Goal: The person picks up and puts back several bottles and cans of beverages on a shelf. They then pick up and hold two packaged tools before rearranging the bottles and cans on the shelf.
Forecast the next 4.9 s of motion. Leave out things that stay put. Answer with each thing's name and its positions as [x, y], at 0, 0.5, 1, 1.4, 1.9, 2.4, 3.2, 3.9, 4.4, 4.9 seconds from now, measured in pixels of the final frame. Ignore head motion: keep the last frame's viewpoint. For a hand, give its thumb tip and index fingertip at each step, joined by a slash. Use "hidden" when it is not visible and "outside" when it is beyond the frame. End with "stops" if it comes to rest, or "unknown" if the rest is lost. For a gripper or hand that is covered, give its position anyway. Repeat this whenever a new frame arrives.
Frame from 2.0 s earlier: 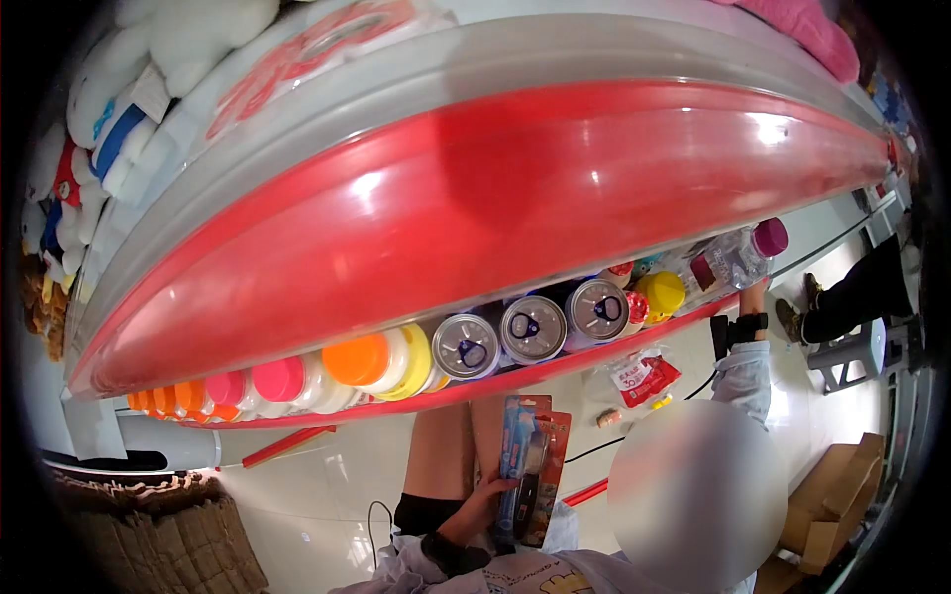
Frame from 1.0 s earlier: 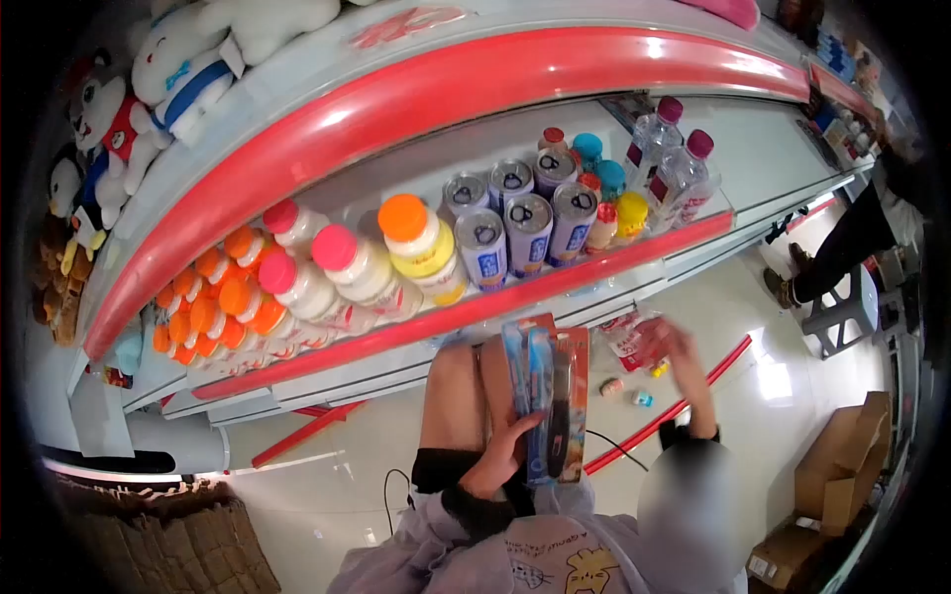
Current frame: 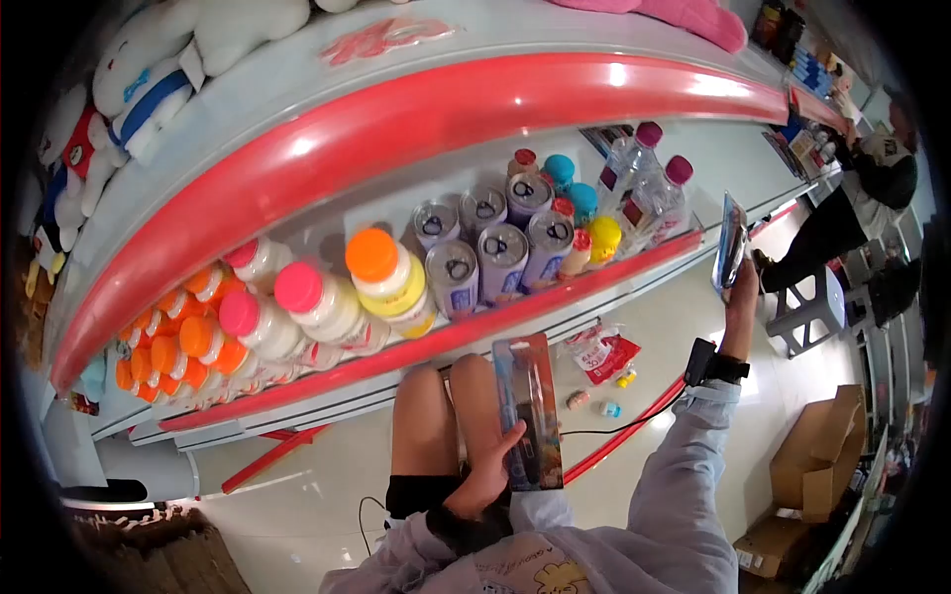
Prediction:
blister-packed tool: [528, 411] [548, 405] [544, 399] [546, 406] [544, 405] [543, 404] [600, 368] [693, 167] hidden hidden
left hand: [522, 422]/[538, 409] [542, 411]/[546, 401] [543, 405]/[547, 395] [543, 411]/[549, 404] [542, 408]/[547, 400] [540, 409]/[545, 403] [623, 428]/[608, 375] [562, 428]/[567, 421] [551, 420]/[558, 415] [552, 420]/[558, 416]
right hand: [744, 256]/[734, 246] [676, 174]/[683, 154] [664, 208]/[671, 186] [667, 219]/[671, 198] [669, 217]/[673, 200] [672, 203]/[674, 190] [625, 399]/[615, 393] [708, 195]/[703, 186] [672, 196]/[674, 181] [672, 200]/[674, 184]

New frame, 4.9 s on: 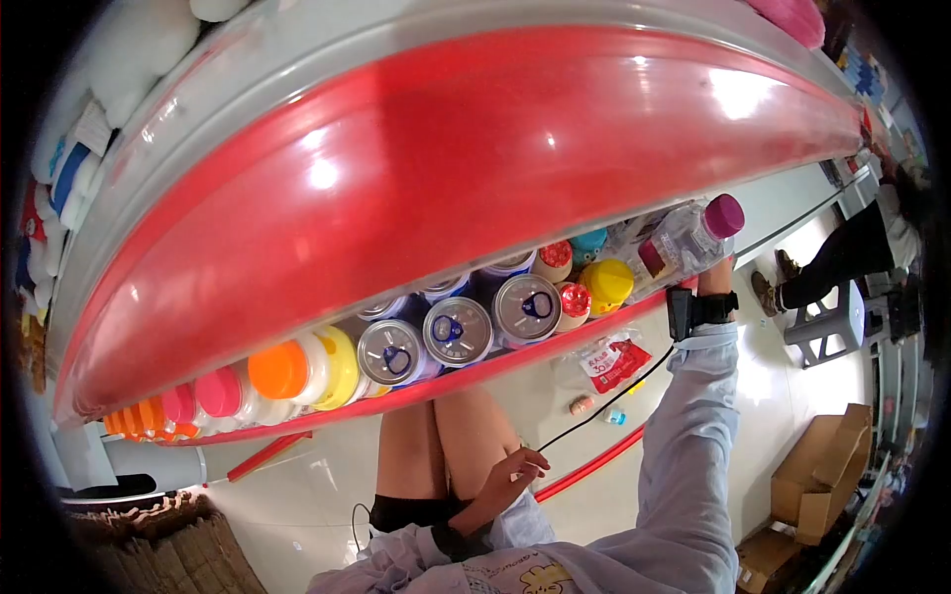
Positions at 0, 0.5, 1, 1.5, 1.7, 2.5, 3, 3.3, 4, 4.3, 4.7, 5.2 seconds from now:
clear water bottle with purple cap: [687, 241] [687, 241] [687, 241] [687, 241] [687, 241] [687, 241] [687, 241] [687, 241] [687, 241] [687, 241] [683, 237] [735, 235]
left hand: [536, 468]/[543, 464] [535, 466]/[542, 467] [533, 463]/[540, 463] [526, 465]/[534, 463] [519, 466]/[529, 463] [244, 483]/[243, 477] [175, 439]/[151, 409] [195, 384]/[174, 342] [190, 373]/[181, 339] stops
right hand: [703, 222]/[705, 199] [707, 227]/[708, 203] [706, 223]/[707, 200] [706, 224]/[705, 199] [724, 212]/[716, 190] [732, 262]/[769, 205] [700, 247]/[723, 183] [699, 265]/[733, 205] [718, 203]/[746, 173] [713, 193]/[740, 160] [716, 244]/[733, 206] [739, 225]/[762, 207]

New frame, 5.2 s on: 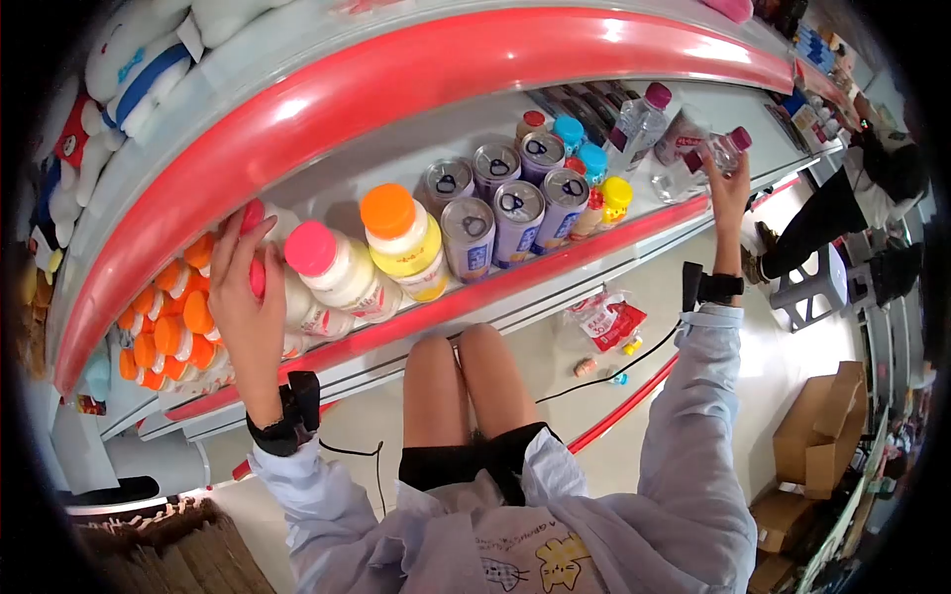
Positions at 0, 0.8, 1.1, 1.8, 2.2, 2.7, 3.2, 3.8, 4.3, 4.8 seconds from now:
clear water bottle with purple cap: [704, 163] [683, 112] stops
clear water bottle with purple cap: [637, 126] [637, 126] [637, 126] [651, 127] [706, 166] [694, 155] [699, 158] [714, 149] stops
small yellow bottle: [614, 199] [614, 199] [614, 199] [614, 199] [614, 199] [614, 199] [614, 199] [621, 192] [657, 181] [667, 184]
right hand: [705, 153]/[723, 142] [664, 114]/[692, 99] [660, 110]/[689, 95] [625, 124]/[661, 98] [698, 148]/[722, 135] [686, 142]/[714, 127] [692, 175]/[726, 158] [622, 200]/[627, 174] [664, 187]/[667, 166] [589, 167]/[597, 142]

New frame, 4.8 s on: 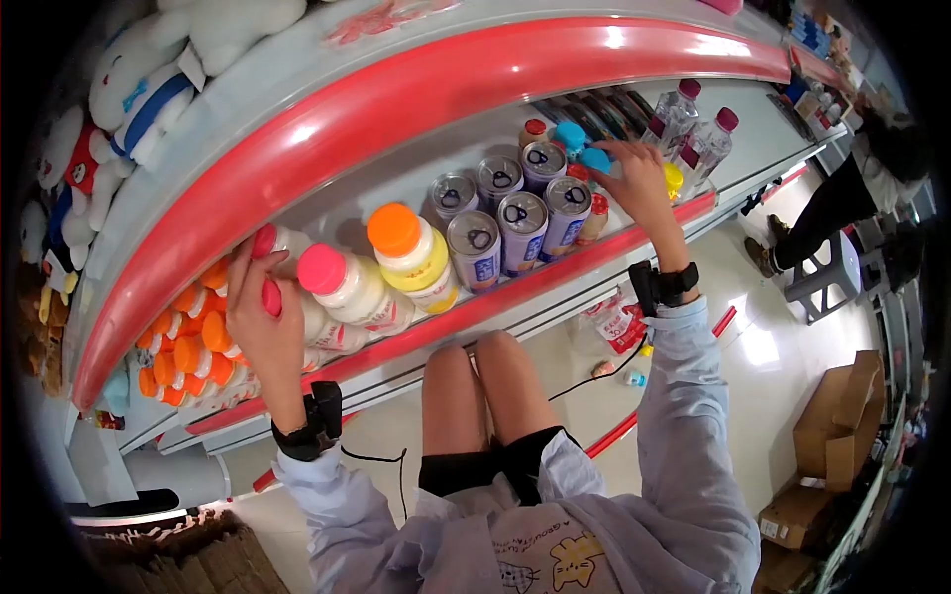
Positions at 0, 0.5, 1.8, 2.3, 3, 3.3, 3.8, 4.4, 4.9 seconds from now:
small blue bottle: [596, 160] [632, 158] [634, 162] [634, 162] [634, 162] [634, 162] [634, 162] hidden hidden
small blue bottle: [571, 138] [571, 138] [662, 125] stops
small red-topped yogurt drink bottle: [593, 217] [593, 217] [593, 217] [593, 217] [593, 217] [593, 217] [634, 201] stops
small red-topped yogurt drink bottle: [576, 174] [576, 174] [576, 174] [576, 174] [576, 174] [576, 174] [576, 174] [577, 174] [615, 178]
right hand: [592, 172]/[599, 147] [638, 157]/[647, 135] [671, 130]/[680, 109] [659, 123]/[666, 108] [662, 121]/[671, 104] [610, 216]/[611, 185] [646, 201]/[649, 180] [590, 186]/[589, 156] [622, 168]/[629, 151]

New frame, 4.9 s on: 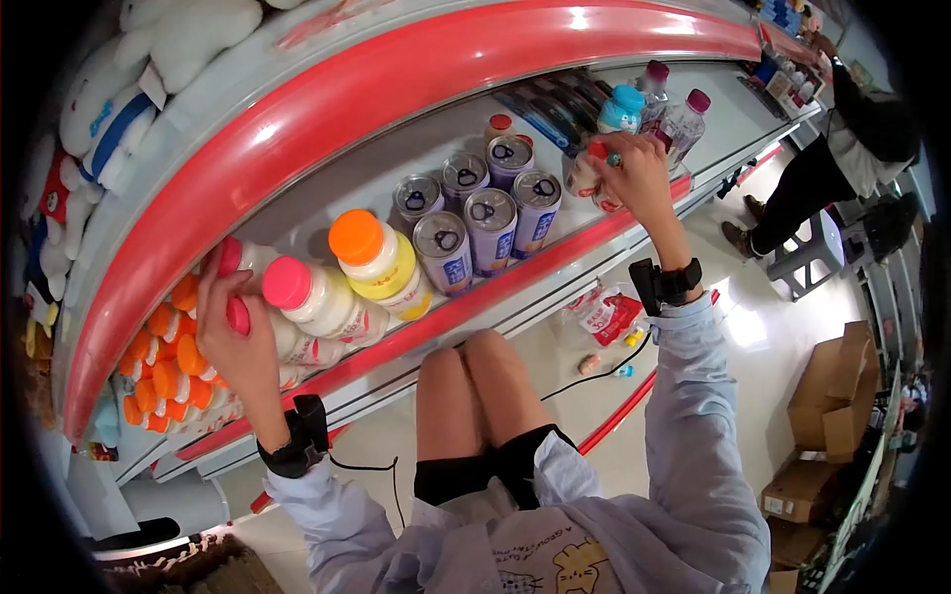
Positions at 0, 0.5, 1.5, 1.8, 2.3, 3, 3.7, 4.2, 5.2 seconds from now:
small red-topped yogurt drink bottle: [585, 168] [584, 163] [586, 165] [583, 164] [585, 166] hidden hidden hidden [603, 158]
small red-topped yogurt drink bottle: hidden hidden [525, 142] [525, 142] [525, 142] [561, 147] hidden hidden [581, 141]
small red-topped yogurt drink bottle: [499, 128] [499, 128] [499, 128] [499, 128] [499, 128] [499, 128] [499, 128] [525, 117] [551, 122]
right hand: [592, 157]/[599, 140] [590, 164]/[596, 141] [617, 178]/[616, 155] [588, 151]/[592, 136] [587, 148]/[588, 127] [564, 129]/[566, 121] [550, 118]/[552, 99] [528, 115]/[521, 96] [541, 189]/[552, 154]

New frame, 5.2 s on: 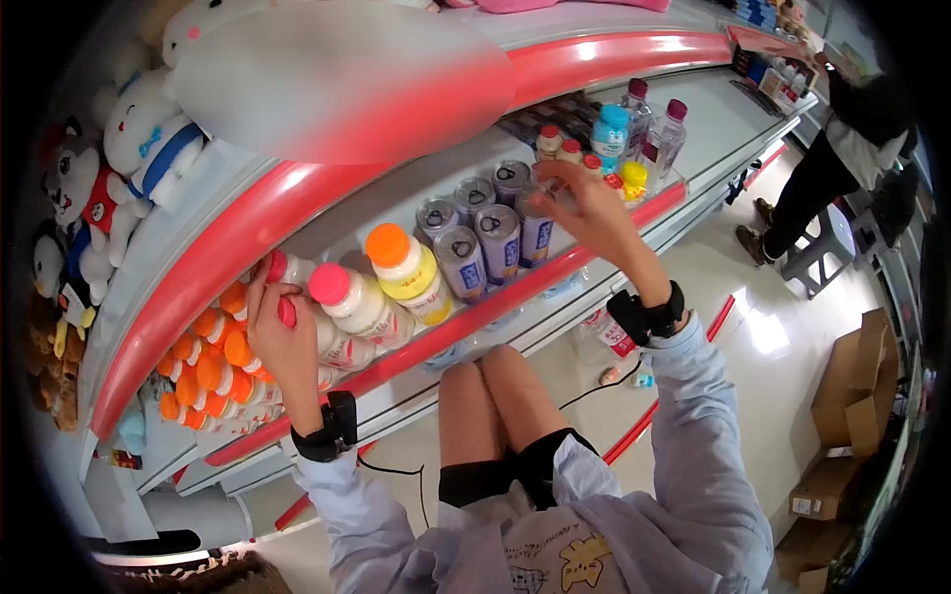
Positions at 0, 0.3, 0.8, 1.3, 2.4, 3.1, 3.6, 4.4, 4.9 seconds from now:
lavender drink can: [535, 227] [535, 224] [590, 195] [578, 220] stops
lavender drink can: [511, 181] [511, 181] [511, 181] [510, 184] [559, 173] [560, 158] stops
lavender drink can: [498, 242] [498, 242] [498, 242] [498, 242] [498, 242] [523, 230] [551, 218] [552, 226] [552, 226]
lavender drink can: [474, 198] [474, 198] [474, 198] [474, 198] [474, 198] [474, 198] [474, 198] [532, 186] [535, 167]
left hand: [290, 296]/[290, 293] [292, 294]/[290, 289] [292, 296]/[291, 289] [291, 298]/[291, 284] [291, 295]/[292, 288] [292, 294]/[291, 288] [291, 292]/[292, 288] [502, 241]/[501, 208] [467, 264]/[455, 237]
right hand: [536, 201]/[544, 171] [534, 223]/[542, 173] [595, 189]/[600, 150] [499, 187]/[500, 152] [561, 162]/[561, 135] [533, 225]/[533, 191] [532, 198]/[532, 159] [532, 172]/[533, 145] [460, 219]/[434, 189]

